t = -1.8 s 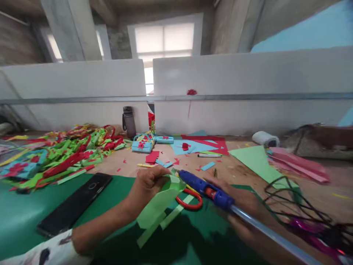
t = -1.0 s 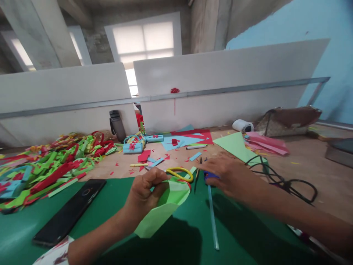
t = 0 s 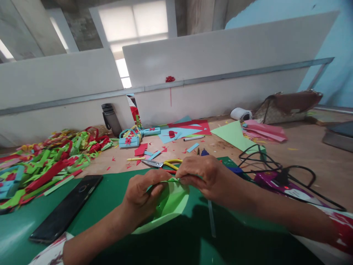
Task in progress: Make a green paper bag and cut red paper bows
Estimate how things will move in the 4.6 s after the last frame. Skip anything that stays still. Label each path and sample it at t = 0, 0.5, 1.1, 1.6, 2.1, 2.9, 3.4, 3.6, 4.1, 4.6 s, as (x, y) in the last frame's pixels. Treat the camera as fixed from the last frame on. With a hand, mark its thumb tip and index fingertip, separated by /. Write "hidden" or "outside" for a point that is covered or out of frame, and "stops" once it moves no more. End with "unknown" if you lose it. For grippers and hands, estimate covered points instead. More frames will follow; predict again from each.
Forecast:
green paper bag: (169, 204) (170, 205) (171, 207) (171, 206) (173, 210) (174, 211) (177, 210) (177, 210) (176, 210) (173, 205)
left hand: (162, 181)/(173, 181) (166, 182)/(178, 188) (167, 190)/(178, 193) (165, 184)/(176, 194) (168, 191)/(179, 197) (168, 186)/(177, 183) (175, 195)/(160, 209) (175, 196)/(163, 209) (176, 198)/(169, 213) (176, 198)/(170, 215)
right hand: (182, 176)/(178, 185) (180, 177)/(175, 182) (180, 180)/(179, 184) (184, 182)/(182, 190) (180, 186)/(178, 190) (187, 187)/(180, 191) (181, 180)/(183, 190) (180, 180)/(182, 190) (179, 181)/(180, 190) (180, 181)/(183, 192)

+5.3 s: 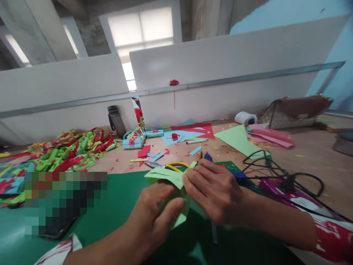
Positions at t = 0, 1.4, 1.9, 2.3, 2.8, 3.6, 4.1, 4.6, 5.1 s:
green paper bag: (171, 188) (163, 161) (164, 163) (166, 162) (168, 162) (170, 180) (168, 168) (172, 163) (170, 162)
left hand: (183, 199)/(175, 212) (165, 162)/(166, 159) (157, 160)/(163, 158) (152, 158)/(161, 156) (153, 159)/(162, 157) (176, 182)/(171, 192) (155, 159)/(153, 156) (155, 173)/(155, 175) (155, 175)/(152, 178)
right hand: (194, 187)/(183, 184) (182, 168)/(189, 176) (183, 170)/(190, 178) (182, 169)/(186, 175) (183, 167)/(189, 178) (182, 169)/(182, 176) (186, 163)/(188, 171) (191, 160)/(193, 167) (188, 162)/(188, 168)

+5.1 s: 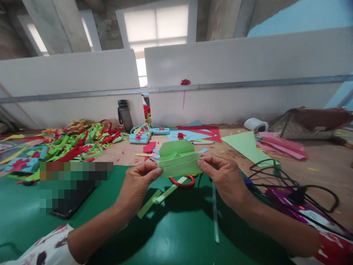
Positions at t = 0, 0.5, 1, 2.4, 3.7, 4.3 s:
green paper bag: (179, 159) (177, 164) (178, 170) (177, 181) (154, 166) (148, 155)
left hand: (163, 170)/(159, 173) (162, 170)/(157, 174) (166, 173)/(161, 169) (161, 157)/(160, 151) (158, 158)/(156, 153) (150, 149)/(147, 147)
right hand: (197, 161)/(196, 167) (196, 167)/(199, 169) (194, 173)/(197, 163) (198, 177)/(188, 165) (215, 169)/(208, 167) (175, 195)/(176, 194)

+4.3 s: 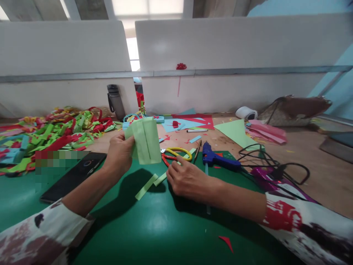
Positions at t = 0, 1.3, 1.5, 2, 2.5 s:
green paper bag: (145, 141) (166, 183) (172, 188) (163, 192) (164, 191)
long light green paper strip: (167, 173) (196, 121) (197, 125) (202, 132) (209, 131)
left hand: (146, 135)/(143, 133) (172, 166)/(170, 170) (176, 168)/(177, 173) (174, 172)/(174, 174) (175, 169)/(179, 171)
right hand: (171, 178)/(172, 177) (189, 127)/(188, 136) (174, 150)/(177, 155) (179, 149)/(179, 149) (177, 146)/(185, 158)

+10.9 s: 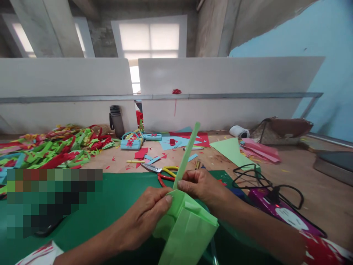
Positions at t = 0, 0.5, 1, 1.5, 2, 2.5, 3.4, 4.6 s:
green paper bag: (185, 228) (181, 225) (183, 224) (174, 226) (173, 224) (166, 218) (184, 234) (179, 238)
long light green paper strip: (187, 155) (199, 150) (228, 169) (216, 168) (213, 170) (211, 167) (195, 162) (194, 157)
left hand: (172, 194)/(176, 214) (173, 191)/(177, 208) (176, 194)/(182, 213) (166, 187)/(172, 190) (176, 193)/(177, 200) (173, 190)/(173, 196) (182, 198)/(190, 215) (181, 200)/(184, 212)
right hand: (175, 183)/(178, 188) (187, 167)/(189, 168) (190, 172)/(193, 172) (188, 183)/(190, 180) (190, 196)/(189, 187) (189, 186)/(180, 181) (182, 182)/(186, 192) (189, 195)/(178, 176)

